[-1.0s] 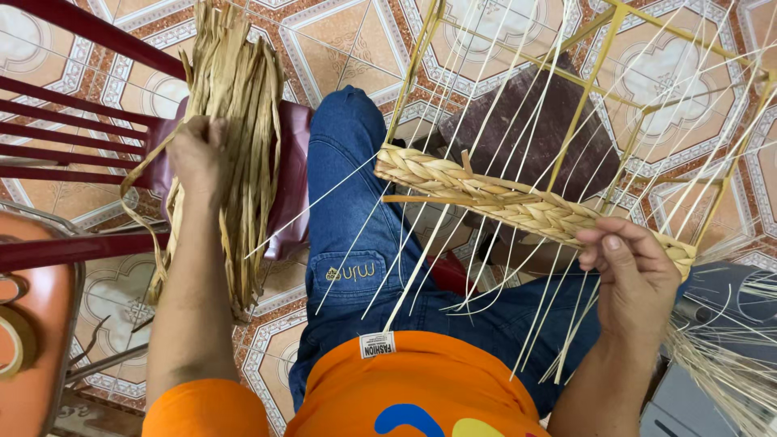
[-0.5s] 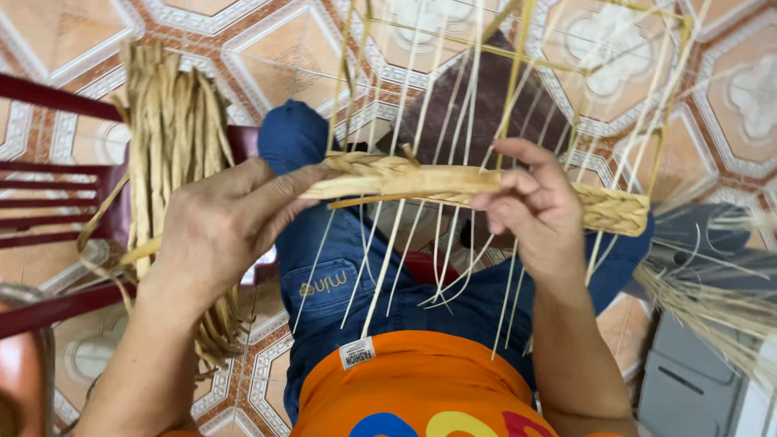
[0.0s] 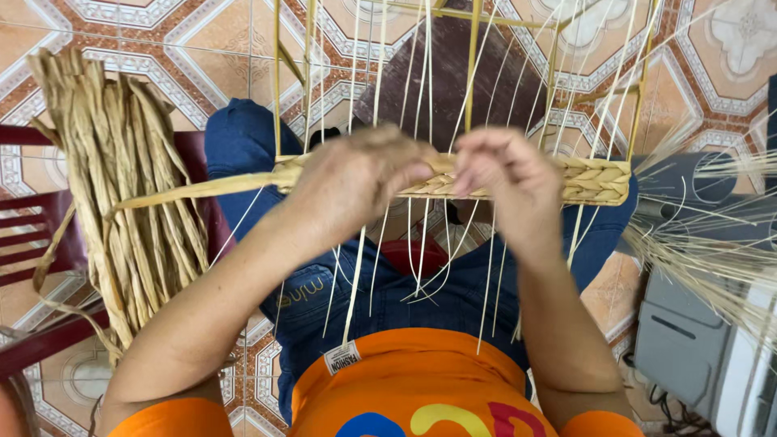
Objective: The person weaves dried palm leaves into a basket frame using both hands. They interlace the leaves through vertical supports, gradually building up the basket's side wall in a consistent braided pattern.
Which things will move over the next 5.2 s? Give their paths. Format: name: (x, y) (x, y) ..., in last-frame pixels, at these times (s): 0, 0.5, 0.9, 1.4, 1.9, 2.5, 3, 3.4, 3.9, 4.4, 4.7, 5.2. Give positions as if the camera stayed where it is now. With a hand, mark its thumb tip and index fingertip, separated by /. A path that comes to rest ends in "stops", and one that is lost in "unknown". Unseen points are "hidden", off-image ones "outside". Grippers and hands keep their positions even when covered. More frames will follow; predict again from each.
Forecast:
long dried palm leaf strip: (270, 180) (269, 173) (269, 187) (260, 207) (154, 239) (233, 210) (205, 243) (241, 206) (363, 45) (323, 137) (225, 172) (196, 180)
left hand: (429, 163)/(431, 157) (433, 148)/(428, 149) (443, 158)/(438, 152) (445, 154)/(438, 156) (389, 158)/(387, 144) (435, 116)/(432, 132) (395, 177)/(381, 153) (367, 157)/(381, 143) (412, 128)/(413, 143) outside (387, 160)/(373, 144) (363, 154)/(346, 153)
right hand: (473, 153)/(464, 143) (457, 143)/(460, 143) (468, 163)/(470, 161) (451, 133)/(454, 135) (427, 146)/(424, 140) (438, 131)/(435, 130) (428, 137)/(427, 133) (410, 156)/(408, 149) (423, 137)/(426, 131) (408, 149)/(400, 147) (410, 137)/(410, 133) (408, 126)/(410, 128)

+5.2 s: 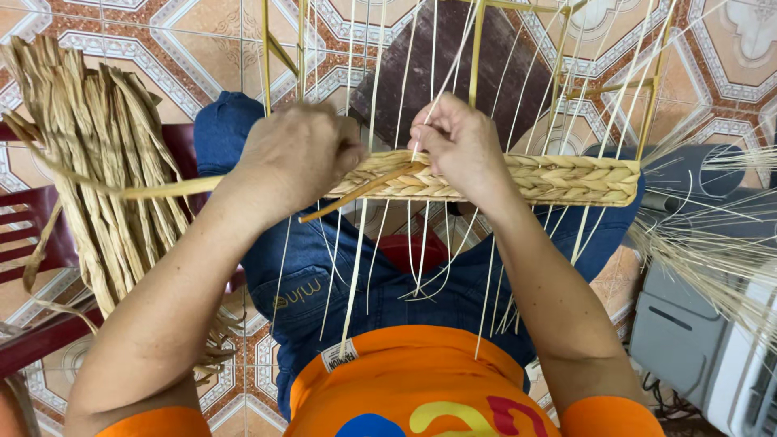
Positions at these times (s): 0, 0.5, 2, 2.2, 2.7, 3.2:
long dried palm leaf strip: (194, 186) (153, 184) (237, 195) (236, 189) (232, 189) (224, 213)
left hand: (368, 160)/(350, 157) (371, 131)/(359, 111) (106, 107)/(108, 102) (100, 123)/(88, 125) (24, 91)/(10, 82) (38, 35)/outside
right hand: (415, 130)/(416, 132) (387, 153)/(385, 150) (447, 140)/(442, 111) (456, 152)/(446, 133) (461, 161)/(450, 143) (371, 181)/(363, 159)

